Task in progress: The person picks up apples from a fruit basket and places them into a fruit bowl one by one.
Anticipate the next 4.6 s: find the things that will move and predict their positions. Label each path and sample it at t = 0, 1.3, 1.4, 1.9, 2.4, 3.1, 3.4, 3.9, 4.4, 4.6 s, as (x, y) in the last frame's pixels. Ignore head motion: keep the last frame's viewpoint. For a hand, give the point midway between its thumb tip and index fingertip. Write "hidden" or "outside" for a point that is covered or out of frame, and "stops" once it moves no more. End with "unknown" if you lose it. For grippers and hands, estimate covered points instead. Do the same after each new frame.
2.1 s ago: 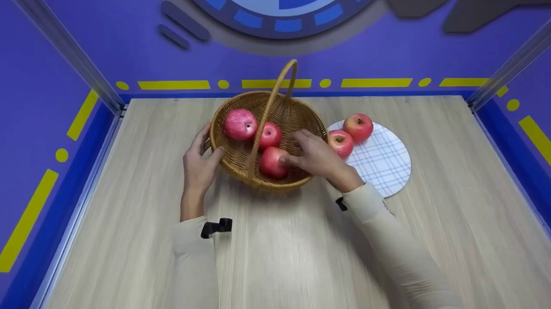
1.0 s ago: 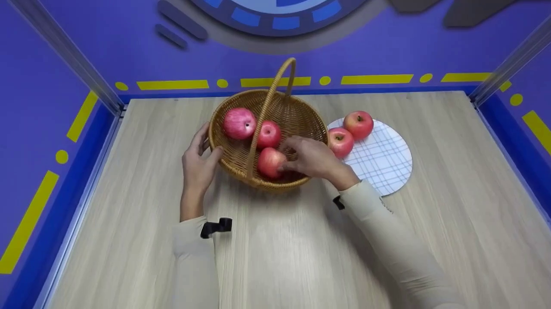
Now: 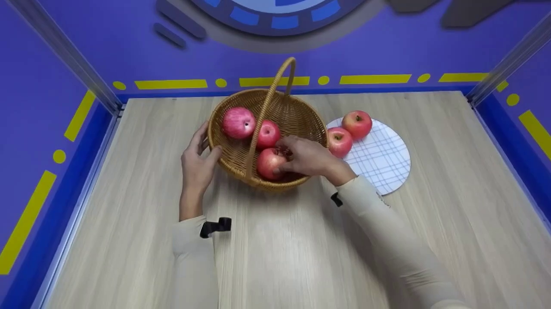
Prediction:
red-yellow apple: (273, 164) (274, 159) (274, 158) (287, 142) (319, 131) (351, 121) (366, 119) (381, 118) (392, 119) (394, 120)
right hand: (280, 161) (278, 161) (279, 159) (290, 145) (326, 133) (357, 123) (371, 121) (385, 120) (396, 121) (399, 121)

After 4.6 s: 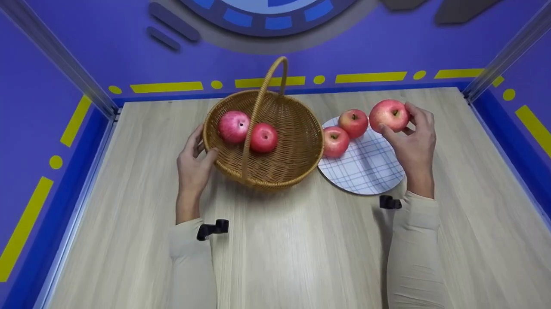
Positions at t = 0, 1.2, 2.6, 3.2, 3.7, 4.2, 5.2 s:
red-yellow apple: (388, 118) (389, 131) (383, 136) stops
right hand: (395, 119) (397, 131) (393, 135) (394, 130) (369, 118) (305, 129) (292, 142)

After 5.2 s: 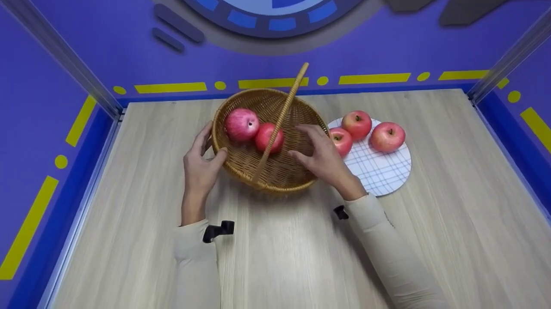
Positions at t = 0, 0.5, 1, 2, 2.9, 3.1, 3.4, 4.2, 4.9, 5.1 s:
red-yellow apple: (269, 138) (269, 138) (286, 165) (284, 163) (291, 151) (294, 148) (302, 145) (326, 134) (358, 128) (366, 129)
right hand: (296, 143) (297, 145) (292, 155) (287, 164) (292, 153) (296, 149) (304, 146) (329, 136) (363, 130) (371, 130)

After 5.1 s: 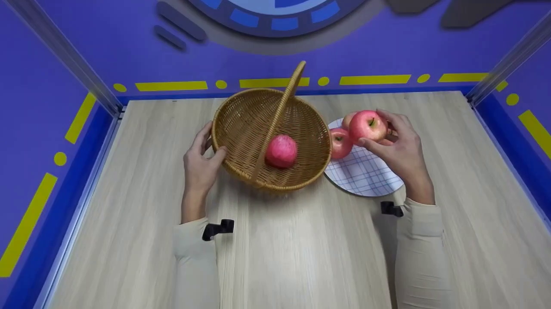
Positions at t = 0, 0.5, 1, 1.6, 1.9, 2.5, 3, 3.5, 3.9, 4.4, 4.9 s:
red-yellow apple: (368, 129) (372, 136) (374, 138) (371, 140) (371, 142) (370, 146) (370, 149) (369, 149) (371, 150) stops
right hand: (372, 130) (375, 136) (376, 138) (373, 142) (373, 144) (372, 149) (369, 152) (369, 152) (373, 151) (374, 146) (362, 137)

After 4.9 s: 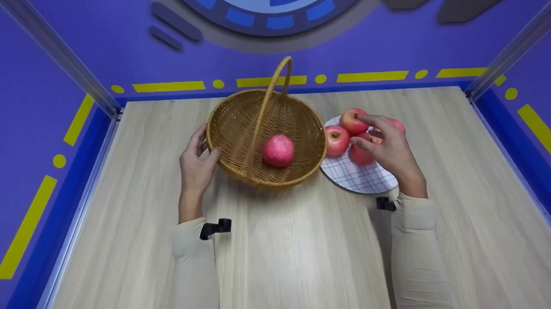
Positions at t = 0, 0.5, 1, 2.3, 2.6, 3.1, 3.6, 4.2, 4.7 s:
right hand: (358, 134) (339, 131) (315, 138) (283, 160) (283, 158) (283, 154) (280, 155) (281, 155) (284, 147)

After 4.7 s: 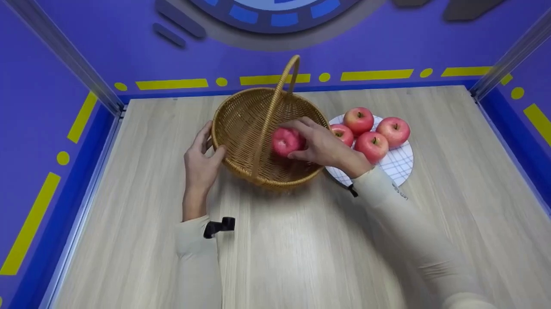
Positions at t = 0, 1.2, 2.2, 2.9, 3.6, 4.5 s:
pinkish-red apple: (288, 142) (301, 138) (332, 134) (343, 138) (353, 146) (348, 162)
right hand: (287, 145) (305, 142) (339, 137) (352, 141) (361, 149) (354, 165)

